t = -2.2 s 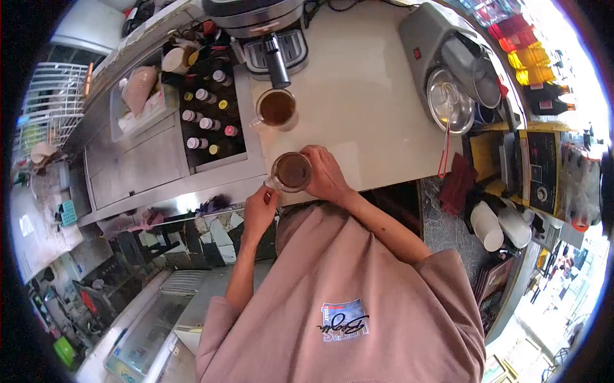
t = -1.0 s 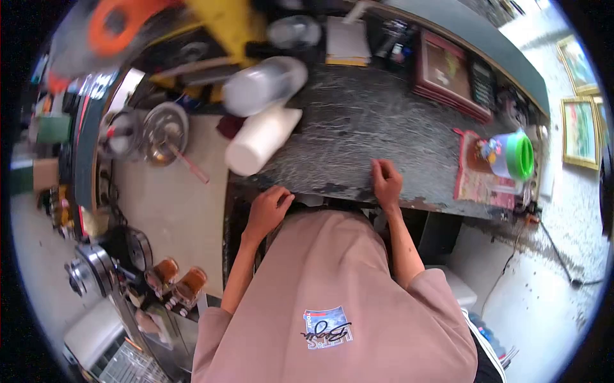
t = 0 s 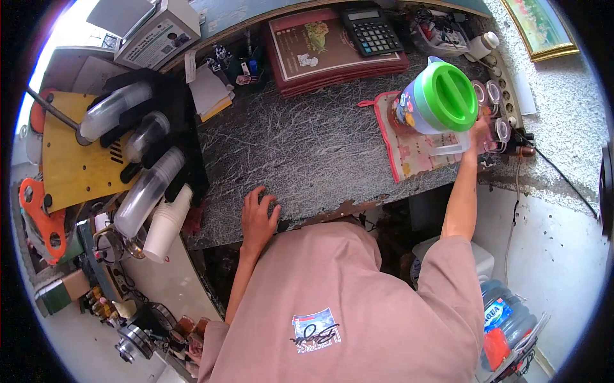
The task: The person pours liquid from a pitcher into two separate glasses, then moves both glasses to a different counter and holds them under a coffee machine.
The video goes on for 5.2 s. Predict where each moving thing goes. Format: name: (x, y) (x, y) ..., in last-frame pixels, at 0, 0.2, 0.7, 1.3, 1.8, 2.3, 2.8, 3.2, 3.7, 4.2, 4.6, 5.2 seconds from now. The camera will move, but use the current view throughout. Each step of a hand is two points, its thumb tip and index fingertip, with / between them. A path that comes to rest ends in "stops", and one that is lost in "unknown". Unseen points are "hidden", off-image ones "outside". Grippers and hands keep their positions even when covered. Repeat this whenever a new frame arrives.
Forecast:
plastic pitcher with green lid: (436, 100) (436, 100) (436, 100) (436, 100) (436, 100) (425, 93) (353, 141) (342, 141) stops
clear glass mug: (483, 129) (484, 129) (384, 190) (280, 159) (280, 157) (281, 157) stops
left hand: (278, 208)/(273, 200) (278, 206)/(273, 199) (339, 212)/(334, 176) (296, 183)/(277, 140) (295, 185)/(287, 177) (291, 184)/(296, 178) (293, 186)/(296, 180) stops
right hand: (466, 108)/(472, 110) (468, 132)/(472, 141) (404, 190)/(382, 182) (299, 159)/(278, 184) (461, 134)/(485, 130) (445, 110)/(462, 94) (345, 149)/(350, 107) (316, 159)/(308, 119) (305, 165)/(293, 121) (307, 163)/(293, 118) (311, 169)/(298, 121) (307, 171)/(296, 124)

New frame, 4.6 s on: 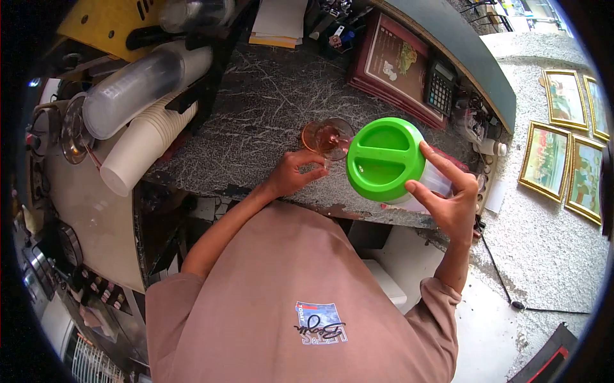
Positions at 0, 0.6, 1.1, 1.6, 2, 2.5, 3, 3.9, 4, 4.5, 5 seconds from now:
plastic pitcher with green lid: (393, 164) (392, 162) (390, 163) (393, 166) (394, 166) (392, 167) (392, 168) (422, 177) (431, 176) (444, 173) (446, 173)
left hand: (326, 174)/(324, 165) (326, 174)/(324, 165) (326, 174)/(322, 164) (326, 174)/(321, 165) (326, 173)/(322, 163) (325, 174)/(323, 164) (326, 174)/(325, 164) (312, 170)/(315, 163) (314, 171)/(318, 165) (324, 167)/(325, 164) (329, 166)/(330, 167)
right hand: (408, 187)/(421, 143) (405, 187)/(418, 144) (406, 185)/(419, 144) (408, 189)/(420, 149) (406, 189)/(420, 149) (405, 190)/(420, 150) (407, 193)/(420, 149) (464, 208)/(461, 187) (465, 212)/(466, 195) (465, 209)/(466, 197) (346, 165)/(362, 146)

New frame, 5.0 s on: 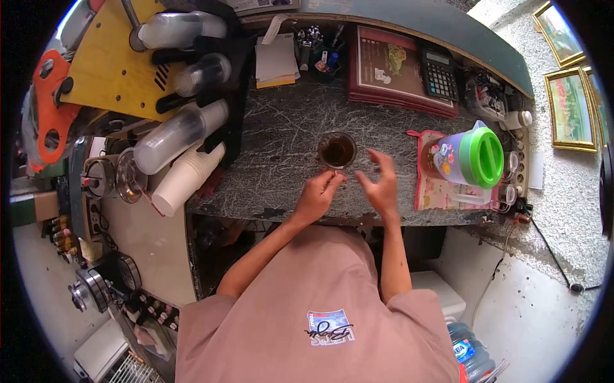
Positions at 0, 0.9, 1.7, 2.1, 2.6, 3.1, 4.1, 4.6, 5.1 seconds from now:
clear glass mug: (337, 150) (296, 137) (247, 122) stops
clear glass mug: (507, 195) (507, 195) (507, 195) (507, 195) (507, 195) (507, 195) (400, 220) (329, 158) (328, 156)
left hand: (340, 176)/(345, 178) (291, 161)/(295, 161) (253, 152)/(252, 144) (257, 159)/(248, 141) (273, 188)/(274, 184) (350, 189)/(349, 186) (392, 243)/(390, 187) (344, 170)/(323, 134) (344, 168)/(315, 135)
right hand: (359, 172)/(370, 152) (294, 152)/(303, 129) (250, 140)/(257, 111) (251, 141)/(260, 109) (344, 170)/(337, 161) (494, 211)/(502, 212) (428, 224)/(417, 214) (450, 196)/(467, 193) (488, 174)/(502, 166)

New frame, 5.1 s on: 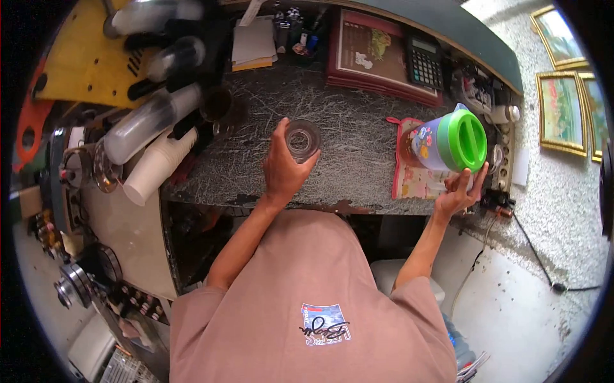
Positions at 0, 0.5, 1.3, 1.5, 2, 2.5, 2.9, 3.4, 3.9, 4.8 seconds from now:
plastic pitcher with green lid: (449, 142) (401, 138) (355, 142) (352, 142) (352, 142) (349, 142) stops
left hand: (318, 154)/(288, 119) (300, 170)/(300, 166) stops
right hand: (470, 167)/(486, 160) (419, 159)/(440, 122) (352, 165)/(356, 119) (351, 165)/(351, 120) stops

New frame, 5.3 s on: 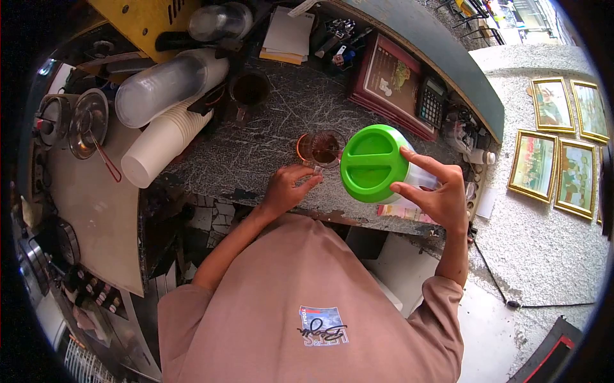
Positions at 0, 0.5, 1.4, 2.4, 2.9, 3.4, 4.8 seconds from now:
plastic pitcher with green lid: (384, 166) (384, 168) (381, 174) (438, 180) stops
clear glass mug: (319, 148) (321, 149) (320, 149) (323, 148) (323, 148) (324, 152) (115, 258)
left hand: (319, 181)/(316, 175) (318, 181)/(315, 175) (318, 180)/(314, 174) (318, 178)/(314, 174) (317, 181)/(316, 175) (314, 182)/(311, 174) (122, 268)/(99, 251)
right hand: (394, 190)/(401, 148) (394, 190)/(402, 150) (392, 202)/(409, 164) (460, 210)/(461, 199) (450, 222)/(458, 227) (306, 167)/(321, 140) (126, 262)/(107, 242)

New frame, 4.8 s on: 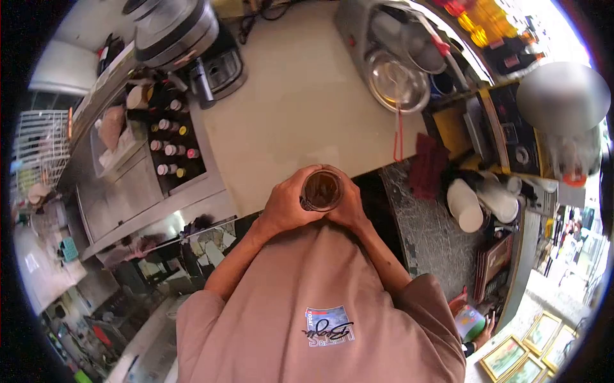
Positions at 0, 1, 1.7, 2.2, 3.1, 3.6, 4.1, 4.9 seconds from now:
clear glass mug: (321, 190) (216, 148) (210, 123) (215, 124) (221, 122) (221, 121) (215, 121) (215, 121)
left hand: (327, 209)/(320, 166) (227, 153)/(203, 136) (219, 128)/(199, 110) (223, 136)/(195, 115) (218, 135)/(213, 122) (215, 136)/(203, 124) (254, 167)/(250, 161) (419, 241)/(420, 233)
right hand: (314, 200)/(324, 166) (239, 161)/(229, 129) (236, 142)/(229, 115) (234, 139)/(227, 110) (230, 139)/(231, 109) (232, 137)/(231, 106) (277, 153)/(279, 129) (453, 235)/(460, 234)

